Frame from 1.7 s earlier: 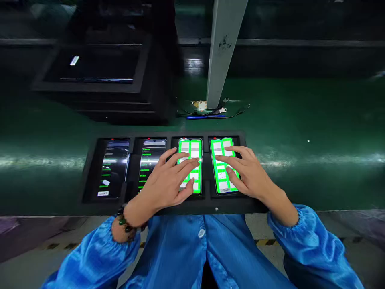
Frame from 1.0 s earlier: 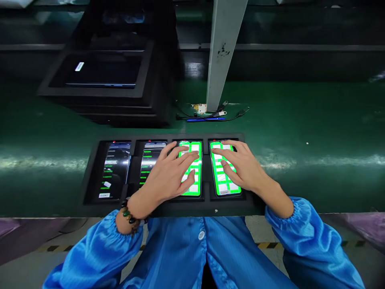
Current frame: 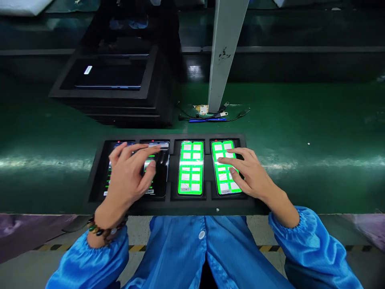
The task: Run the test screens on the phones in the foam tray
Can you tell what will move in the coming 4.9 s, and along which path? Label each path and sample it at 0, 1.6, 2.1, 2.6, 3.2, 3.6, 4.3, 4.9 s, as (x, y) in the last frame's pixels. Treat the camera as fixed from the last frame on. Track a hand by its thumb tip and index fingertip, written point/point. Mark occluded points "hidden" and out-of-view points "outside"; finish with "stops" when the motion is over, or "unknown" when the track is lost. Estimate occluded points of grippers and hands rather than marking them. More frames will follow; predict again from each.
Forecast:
right hand: (232, 169)/(217, 160) (256, 198)/(241, 186) (220, 247)/(202, 240) (268, 187)/(253, 174) (222, 169)/(208, 163) (256, 170)/(241, 162) (259, 181)/(245, 172) (223, 185)/(207, 174)

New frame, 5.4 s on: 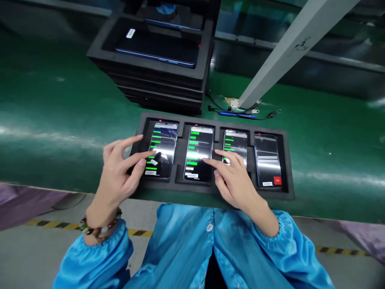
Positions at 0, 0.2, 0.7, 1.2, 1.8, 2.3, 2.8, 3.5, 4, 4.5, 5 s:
blue smartphone with two white stickers: (161, 150) (161, 150) (161, 150) (161, 150) (161, 150) (161, 150) (161, 150) (161, 150) (167, 146) (149, 142) (156, 148)
left hand: (145, 158)/(155, 154) (143, 156)/(153, 151) (139, 156)/(151, 150) (142, 153)/(155, 144) (142, 156)/(157, 151) (148, 153)/(158, 143) (148, 154)/(158, 144) (145, 147)/(145, 135) (181, 137)/(175, 117) (165, 136)/(146, 107) (209, 145)/(207, 122)
right hand: (216, 173)/(201, 161) (225, 173)/(209, 161) (226, 180)/(211, 166) (221, 179)/(204, 165) (231, 176)/(217, 161) (274, 170)/(264, 158) (217, 166)/(203, 151) (289, 166)/(289, 151) (251, 146)/(263, 132) (262, 148)/(276, 132) (259, 147)/(266, 132)

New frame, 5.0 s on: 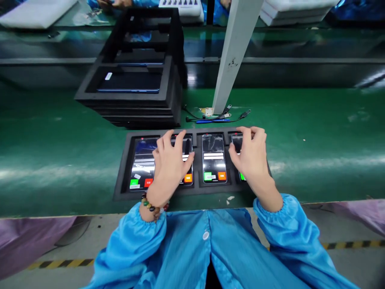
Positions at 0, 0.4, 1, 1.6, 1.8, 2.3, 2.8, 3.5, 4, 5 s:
right hand: (232, 145)/(236, 131) (202, 160)/(205, 143) (206, 155)/(209, 137) (249, 191)/(242, 177) (220, 195)/(209, 181) (183, 195)/(171, 183) (263, 156)/(262, 143) (259, 153)/(249, 144) (268, 166)/(257, 155) (195, 180)/(181, 170)

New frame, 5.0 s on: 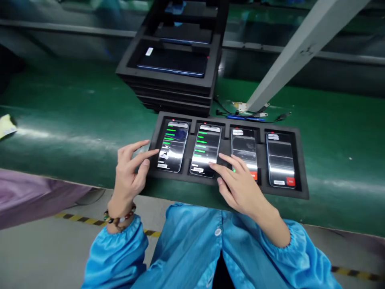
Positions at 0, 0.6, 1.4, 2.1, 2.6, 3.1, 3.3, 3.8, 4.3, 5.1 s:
left hand: (147, 159)/(157, 152) (164, 152)/(169, 139) (182, 136)/(183, 120) (203, 135)/(204, 120) (215, 137)/(214, 119) (213, 138)/(218, 122) (214, 138)/(219, 124) (215, 136)/(217, 118) (182, 139)/(171, 119) (167, 140)/(164, 132)
right hand: (222, 180)/(209, 166) (291, 166)/(287, 152) (279, 153)/(279, 142) (264, 158)/(265, 146) (248, 151)/(247, 142) (245, 153)/(246, 148) (245, 150)/(247, 145) (257, 153)/(261, 144) (314, 156)/(305, 152) (295, 173)/(283, 163)

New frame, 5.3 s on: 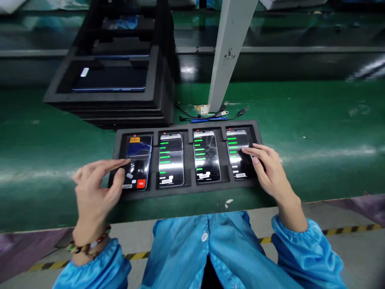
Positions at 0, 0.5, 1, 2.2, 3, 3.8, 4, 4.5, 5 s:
left hand: (123, 170)/(127, 163) (154, 167)/(164, 156) (122, 169)/(127, 159) (120, 165)/(125, 155) (121, 175)/(115, 156) (118, 170)/(118, 154) (119, 163)/(122, 150) (123, 158)/(127, 146) (124, 155)/(126, 145)
right hand: (253, 159)/(243, 151) (262, 166)/(251, 155) (261, 167)/(251, 156) (225, 176)/(212, 166) (189, 187)/(171, 179) (255, 158)/(249, 144) (257, 154)/(255, 139) (255, 151)/(252, 138) (253, 147)/(251, 135)

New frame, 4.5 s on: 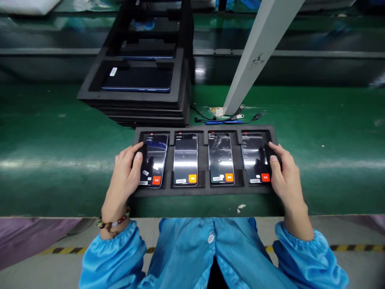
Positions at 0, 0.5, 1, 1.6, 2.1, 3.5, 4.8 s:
left hand: (141, 154)/(144, 143) (142, 152)/(143, 142) (139, 153)/(142, 144) (140, 154)/(140, 145) (141, 156)/(142, 147) (153, 162)/(145, 145) (145, 159)/(143, 147)
right hand: (272, 157)/(269, 144) (270, 153)/(268, 140) (274, 159)/(263, 150) (274, 163)/(263, 162) (238, 171)/(227, 163) (242, 173)/(231, 161) (271, 178)/(260, 165)

